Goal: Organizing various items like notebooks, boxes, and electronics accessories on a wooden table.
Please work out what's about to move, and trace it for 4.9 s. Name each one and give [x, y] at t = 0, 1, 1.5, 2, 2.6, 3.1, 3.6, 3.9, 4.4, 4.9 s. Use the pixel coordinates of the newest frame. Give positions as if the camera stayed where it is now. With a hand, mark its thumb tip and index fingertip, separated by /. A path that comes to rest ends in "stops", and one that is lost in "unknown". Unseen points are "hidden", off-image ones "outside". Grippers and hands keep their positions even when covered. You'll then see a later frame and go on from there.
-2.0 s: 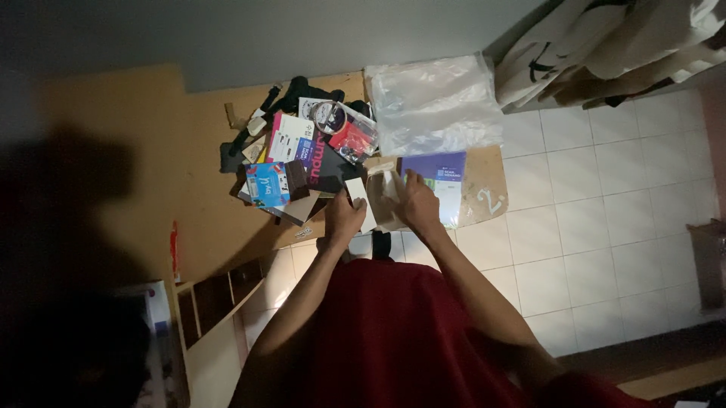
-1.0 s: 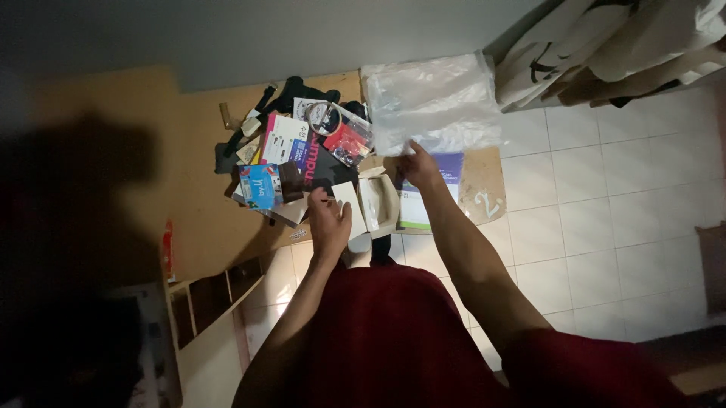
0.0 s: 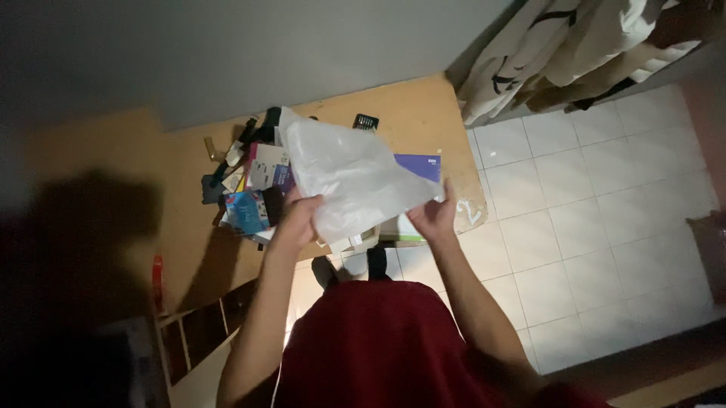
translucent white plastic bag: [349, 176] [301, 159] [295, 152] [301, 128] [296, 117] [283, 101] [301, 163] [304, 161] [281, 156] [285, 163]
left hand: [322, 197]/[320, 178] [243, 171]/[246, 167] [233, 153]/[241, 143] [226, 151]/[230, 141] [210, 132]/[211, 128] [216, 164]/[218, 167] [253, 205]/[245, 203] [300, 184]/[297, 173] [277, 174]/[294, 169] [269, 173]/[259, 178]
right hand: [448, 178]/[413, 177] [379, 148]/[378, 148] [408, 108]/[370, 132] [394, 90]/[360, 109] [362, 87]/[365, 90] [375, 107]/[376, 109] [366, 154]/[368, 157] [369, 149]/[377, 138] [308, 176]/[297, 156] [308, 161]/[318, 146]

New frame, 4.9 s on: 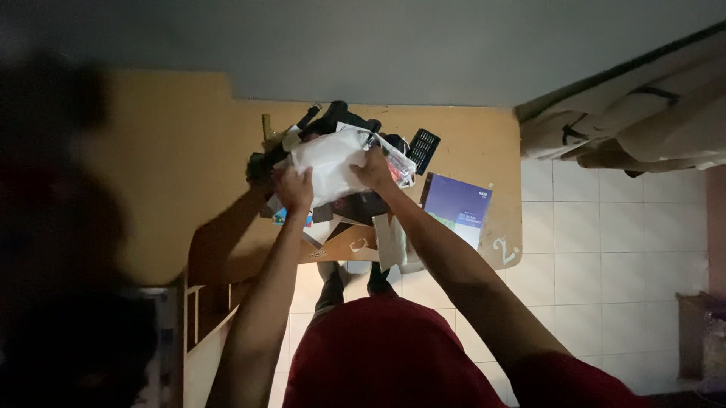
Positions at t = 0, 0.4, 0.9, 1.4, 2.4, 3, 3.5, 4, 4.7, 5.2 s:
translucent white plastic bag: [332, 164] [335, 147] [352, 125] [372, 159] [386, 172] [387, 163] [383, 180] [398, 160] [395, 168] [393, 165]
left hand: [313, 169]/[301, 170] [317, 165]/[296, 157] [343, 155]/[327, 135] [317, 122]/[346, 137] [356, 135]/[368, 141] [364, 160]/[360, 140] [376, 185]/[372, 177] [391, 180]/[385, 167] [392, 197]/[389, 174] [386, 171]/[380, 177]
right hand: [351, 166]/[364, 154] [363, 153]/[367, 140] [385, 136]/[377, 128] [397, 157]/[391, 146] [436, 160]/[416, 153] [412, 170]/[407, 153] [413, 174]/[402, 167] [391, 159]/[384, 150] [400, 149]/[391, 146] [395, 162]/[389, 154]

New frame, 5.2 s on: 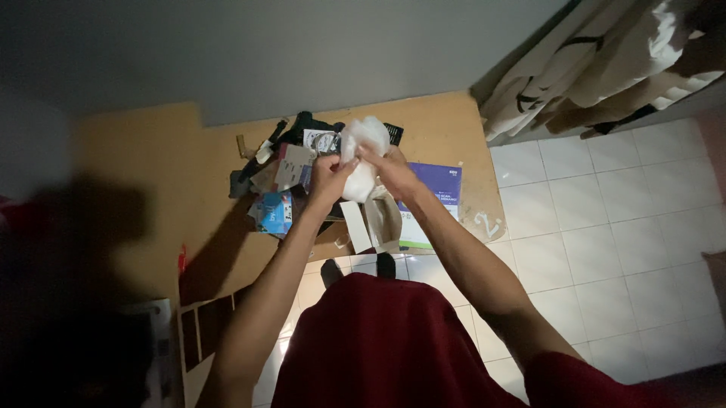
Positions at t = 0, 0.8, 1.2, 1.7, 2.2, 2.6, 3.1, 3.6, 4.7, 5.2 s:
translucent white plastic bag: [363, 154] [368, 157] [374, 166] [384, 180] [379, 205] [372, 209] [374, 203] hidden [385, 199] [385, 199]
small white cardboard box: [375, 223] [375, 223] [375, 223] [375, 223] [377, 221] [373, 224] [373, 221] [370, 223] [376, 220] [380, 205]
clear plastic pouch with small parts: hidden hidden hidden [355, 159] [355, 159] [355, 159] [355, 159] [355, 159] [356, 159] [358, 139]
left hand: [358, 161]/[355, 168] [360, 160]/[349, 156] [375, 171]/[370, 166] [374, 188]/[369, 173] [366, 216]/[365, 209] [364, 219]/[368, 211] [359, 223]/[364, 219] [361, 221]/[365, 220] [354, 206]/[355, 198] [351, 159]/[352, 155]
right hand: [363, 150]/[357, 145] [371, 160]/[368, 174] [375, 176]/[382, 170] [387, 200]/[399, 192] [381, 226]/[392, 217] [384, 231]/[386, 229] [377, 231]/[375, 213] [386, 240]/[384, 232] [367, 161]/[368, 163] [374, 125]/[377, 124]

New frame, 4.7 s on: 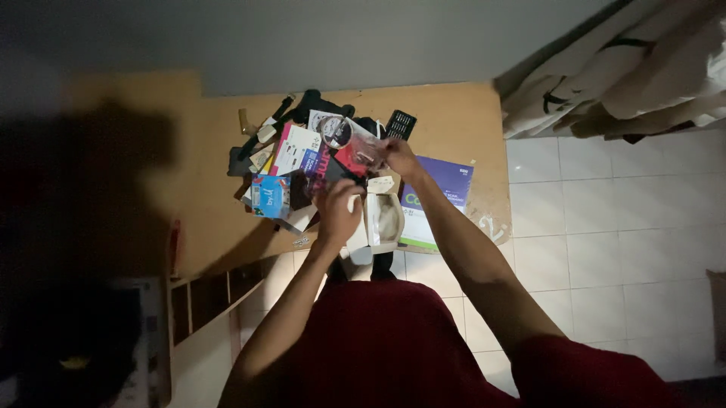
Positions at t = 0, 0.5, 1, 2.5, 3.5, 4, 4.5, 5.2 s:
clear plastic pouch with small parts: [364, 148] [369, 134] [378, 147] [396, 199] hidden hidden hidden hidden
dark brown card: [298, 189] [298, 189] [298, 189] [298, 189] [298, 189] [298, 189] [292, 180] [319, 133]
blue by.U card pack: [271, 196] [271, 196] [271, 196] [271, 196] [271, 196] [271, 196] [267, 192] [275, 180]
left hand: [358, 199]/[359, 190] [359, 151]/[360, 146] [354, 136]/[368, 128] [366, 174]/[360, 167] [360, 204]/[358, 185] [354, 193]/[341, 188] [278, 204]/[245, 195] [278, 191]/[276, 188]
right hand: [376, 150]/[377, 151] [387, 118]/[391, 117] [400, 170]/[395, 165] [405, 193]/[410, 187] [396, 212]/[396, 193] [357, 159]/[352, 149] [301, 188]/[292, 165] [338, 137]/[350, 137]

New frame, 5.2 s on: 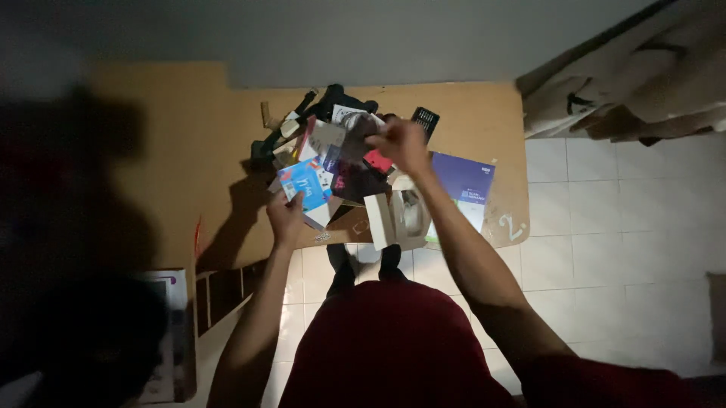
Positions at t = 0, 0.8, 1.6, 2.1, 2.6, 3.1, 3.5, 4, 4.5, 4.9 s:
dark brown card: [357, 142] [418, 216] [414, 218] [416, 224] hidden hidden hidden hidden hidden hidden
blue by.U card pack: [305, 185] [364, 163] [403, 181] [419, 197] [425, 211] [409, 201] [408, 201] hidden hidden hidden
left hand: [301, 194]/[299, 190] [356, 172]/[355, 169] [390, 185]/[388, 182] [403, 190]/[396, 189] [401, 192]/[400, 178] [396, 199]/[389, 193] [394, 201]/[386, 200] [398, 200]/[388, 196] [399, 203]/[390, 194] [380, 208]/[361, 190]
right hand: [370, 143]/[381, 144] [428, 215]/[434, 215] [427, 216]/[430, 213] [453, 201]/[447, 203] [430, 219]/[436, 219] [404, 217]/[409, 218] [401, 225]/[402, 224] [419, 211]/[434, 204] [404, 204]/[421, 195] [408, 212]/[422, 195]

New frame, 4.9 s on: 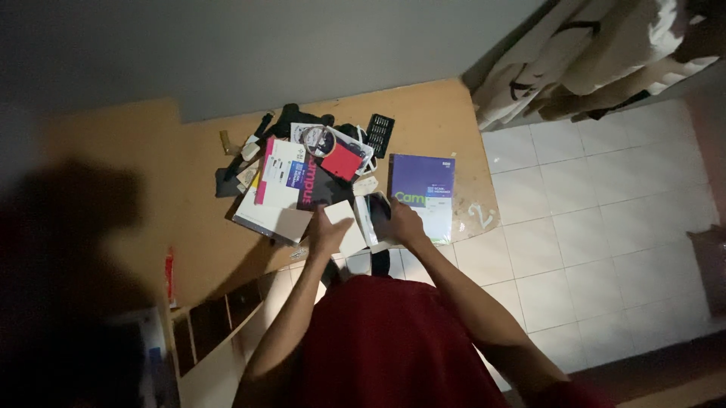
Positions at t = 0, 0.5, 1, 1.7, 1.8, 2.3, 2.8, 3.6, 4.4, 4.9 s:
flat red case: [341, 161] [339, 163] [341, 160] [386, 217] [381, 224] [378, 227] [373, 221] [379, 226] stops
black cable in clear packet: [347, 145] [347, 145] [347, 145] [347, 145] [347, 145] [347, 145] [347, 145] [347, 153] [399, 188] [380, 213]
left hand: [349, 218]/[328, 204] [347, 227]/[343, 222] [344, 228]/[338, 220] [348, 225]/[343, 218] stops
right hand: [378, 217]/[389, 198] [364, 171]/[368, 161] [352, 169]/[351, 154] [385, 201]/[387, 202] [377, 205]/[382, 206] [378, 219]/[380, 213] [374, 215]/[382, 218] [366, 160]/[369, 165] [424, 175]/[428, 173] [387, 200]/[395, 196]

